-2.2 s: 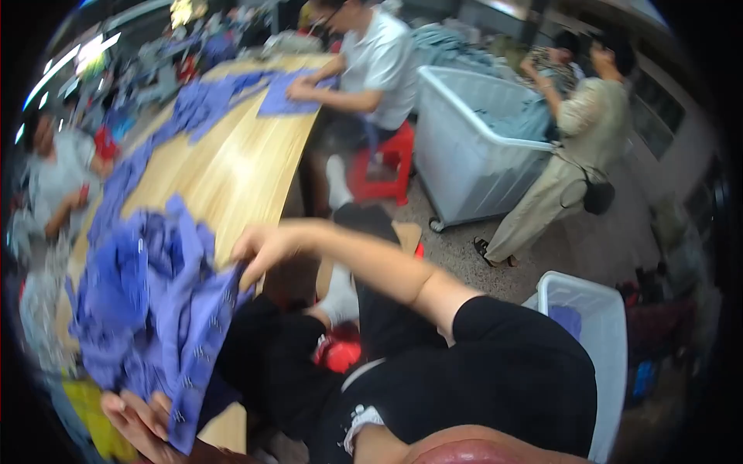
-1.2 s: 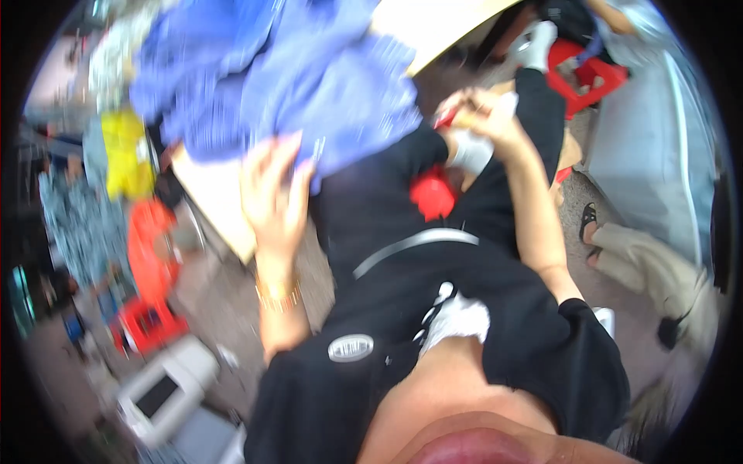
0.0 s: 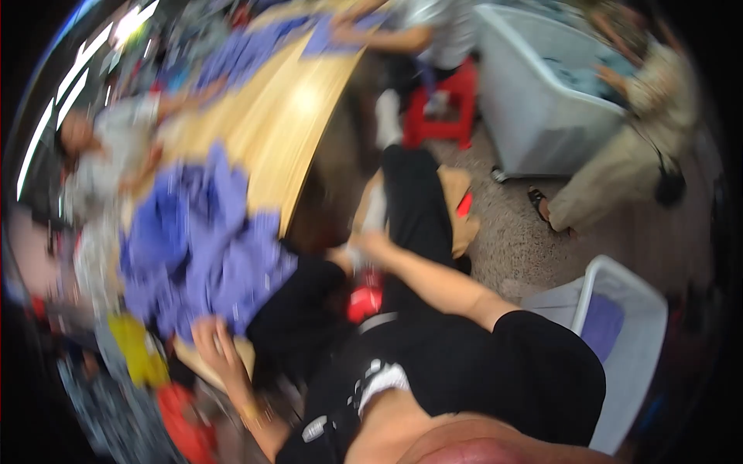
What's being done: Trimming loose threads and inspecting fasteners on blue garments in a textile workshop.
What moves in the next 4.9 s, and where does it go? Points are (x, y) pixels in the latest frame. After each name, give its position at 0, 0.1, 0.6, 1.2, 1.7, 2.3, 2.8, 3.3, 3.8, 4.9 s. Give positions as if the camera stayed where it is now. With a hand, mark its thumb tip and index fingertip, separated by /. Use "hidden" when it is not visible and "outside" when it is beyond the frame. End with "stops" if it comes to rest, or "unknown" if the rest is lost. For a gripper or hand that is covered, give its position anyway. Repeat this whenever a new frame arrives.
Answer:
blue ribbed garment with metal hooks: (238, 273) (245, 260) (235, 292) (228, 299) (224, 300) (238, 285) (232, 281) (236, 284) (236, 276) (231, 292)
small dark thread snips: (364, 225) (365, 223) (367, 215) (252, 281) (246, 292) (266, 277) (257, 281) (264, 258) (284, 264) (276, 263)
left hand: (217, 323)/(220, 322) (212, 311)/(216, 309) (244, 320)/(231, 313) (224, 309)/(221, 309) (219, 305)/(217, 305) (246, 298)/(241, 295) (240, 290)/(235, 291) (234, 289)/(226, 287) (259, 288)/(253, 287) (211, 301)/(207, 300)
right hand: (349, 240)/(353, 243) (363, 236)/(366, 234) (359, 222)/(356, 226) (258, 282)/(243, 274) (244, 296)/(233, 287) (273, 285)/(255, 270) (264, 286)/(248, 277) (265, 266)/(251, 255) (287, 271)/(271, 257) (279, 274)/(266, 263)

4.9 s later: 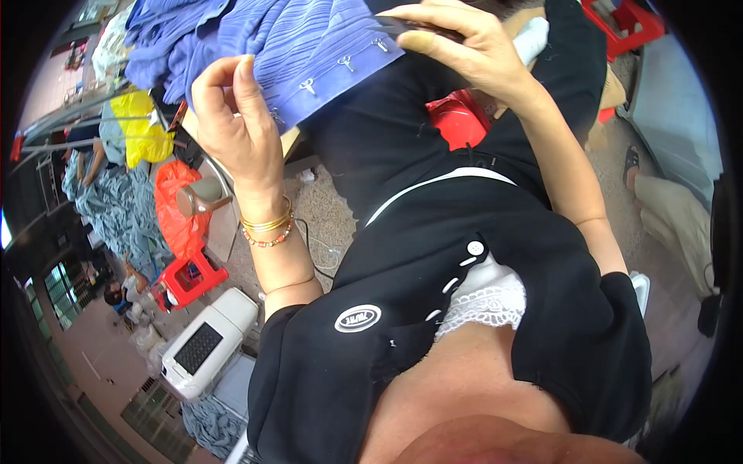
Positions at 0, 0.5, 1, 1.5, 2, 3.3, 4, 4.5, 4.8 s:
blue ribbed garment with metal hooks: (300, 49) (295, 55) (299, 49) (295, 47) (291, 53) (301, 23) (297, 26) (301, 22) (294, 2)
small dark thread snips: (409, 27) (392, 46) (374, 58) (372, 57) (365, 60) (428, 20) (391, 45) (403, 41) outside
left hand: (255, 58)/(248, 57) (328, 82)/(317, 62) (315, 80)/(306, 72) (321, 81)/(315, 69) (314, 84)/(305, 76) (353, 56)/(347, 44) (345, 74)/(333, 57) (358, 85)/(347, 54) (335, 40)/(333, 31)
right hand: (404, 46)/(388, 20) (391, 64)/(369, 28) (372, 62)/(346, 30) (375, 69)/(356, 36) (375, 72)/(347, 35) (432, 39)/outside (396, 54)/(377, 29) (406, 47)/(391, 27) (426, 12)/outside

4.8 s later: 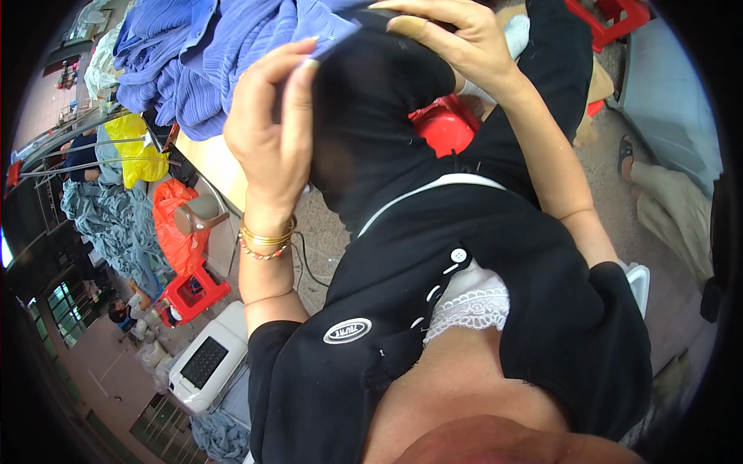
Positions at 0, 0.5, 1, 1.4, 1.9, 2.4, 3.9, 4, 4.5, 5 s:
blue ribbed garment with metal hooks: (267, 32) (269, 6) (285, 46) (327, 31) (321, 62) (303, 75) (299, 69) (298, 69) (297, 70) (294, 76)
small dark thread snips: (389, 14) outside outside hidden (483, 18) (411, 70) (385, 75) stops
left hand: (309, 67)/(306, 59) (286, 25)/(291, 7) (323, 32)/(331, 2) (284, 97)/(291, 72) (256, 134)/(264, 116) (252, 135)/(255, 124) (249, 138)/(251, 126) unknown
right hand: (397, 29)/(381, 9) (411, 32)/outside (359, 28)/outside outside outside (398, 85)/(383, 56) (386, 94)/(369, 64) (384, 92)/(369, 63) (380, 93)/(368, 64) (385, 87)/(370, 63)

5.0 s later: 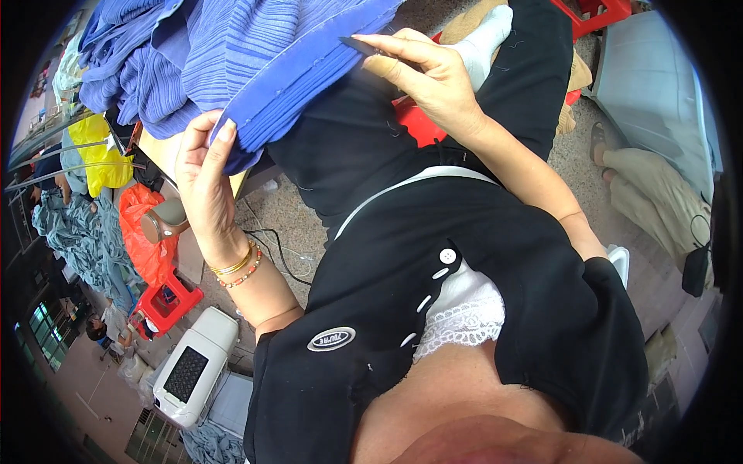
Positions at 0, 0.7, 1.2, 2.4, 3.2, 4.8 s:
blue ribbed garment with metal hooks: (269, 56) (265, 61) outside (269, 58) outside hidden
small dark thread snips: (371, 51) outside hidden (344, 10) outside outside
left hand: (224, 129)/(223, 112) (204, 125)/(211, 105) (202, 92)/(213, 66) (232, 104)/(228, 95) outside unknown
right hand: (371, 67)/(356, 42) outside unknown

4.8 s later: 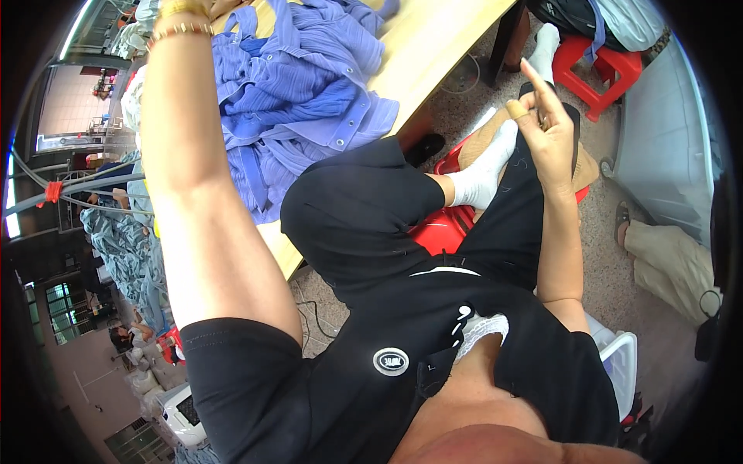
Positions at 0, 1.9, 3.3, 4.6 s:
blue ribbed garment with metal hooks: (296, 104) (263, 114) (250, 163) (317, 188)
small dark thread snips: (541, 114) (495, 133) (312, 60) (480, 164)
left hand: outside (159, 173)/(154, 161) (121, 257)/(136, 223) (315, 222)/(293, 218)
right hand: (507, 108)/(522, 64) (470, 142)/(469, 110) (297, 67)/(285, 61) (482, 163)/(453, 150)

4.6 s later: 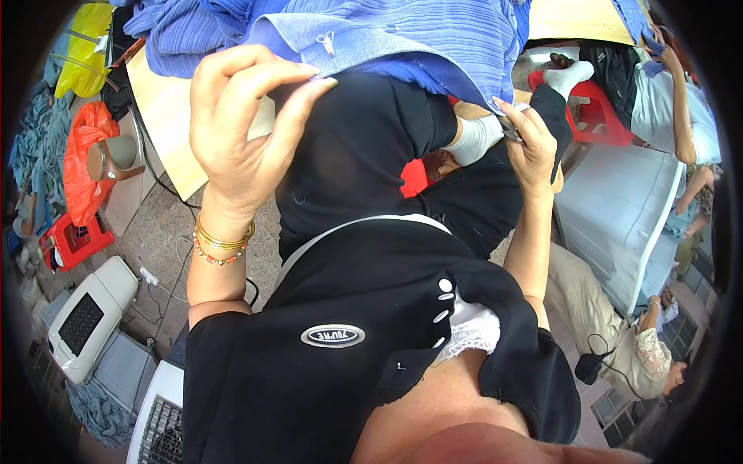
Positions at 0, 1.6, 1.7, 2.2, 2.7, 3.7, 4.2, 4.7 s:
blue ribbed garment with metal hooks: (401, 41) (367, 63) (366, 64) (361, 61) (367, 58) (345, 71) (360, 78) (348, 83)
small dark thread snips: (511, 128) (391, 98) (391, 97) (380, 101) (379, 94) (430, 105) (419, 107) (404, 113)
left hand: (322, 90)/(303, 67) (325, 101)/(320, 80) (323, 100)/(319, 80) (320, 100)/(316, 80) (327, 99)/(323, 78) (250, 95)/(224, 58) (273, 122)/(303, 89) (319, 119)/(319, 85)
right hand: (506, 127)/(496, 100) (393, 124)/(391, 82) (393, 124)/(391, 81) (386, 124)/(382, 81) (387, 119)/(381, 77) (416, 125)/(421, 78) (406, 129)/(408, 83) (394, 136)/(395, 91)

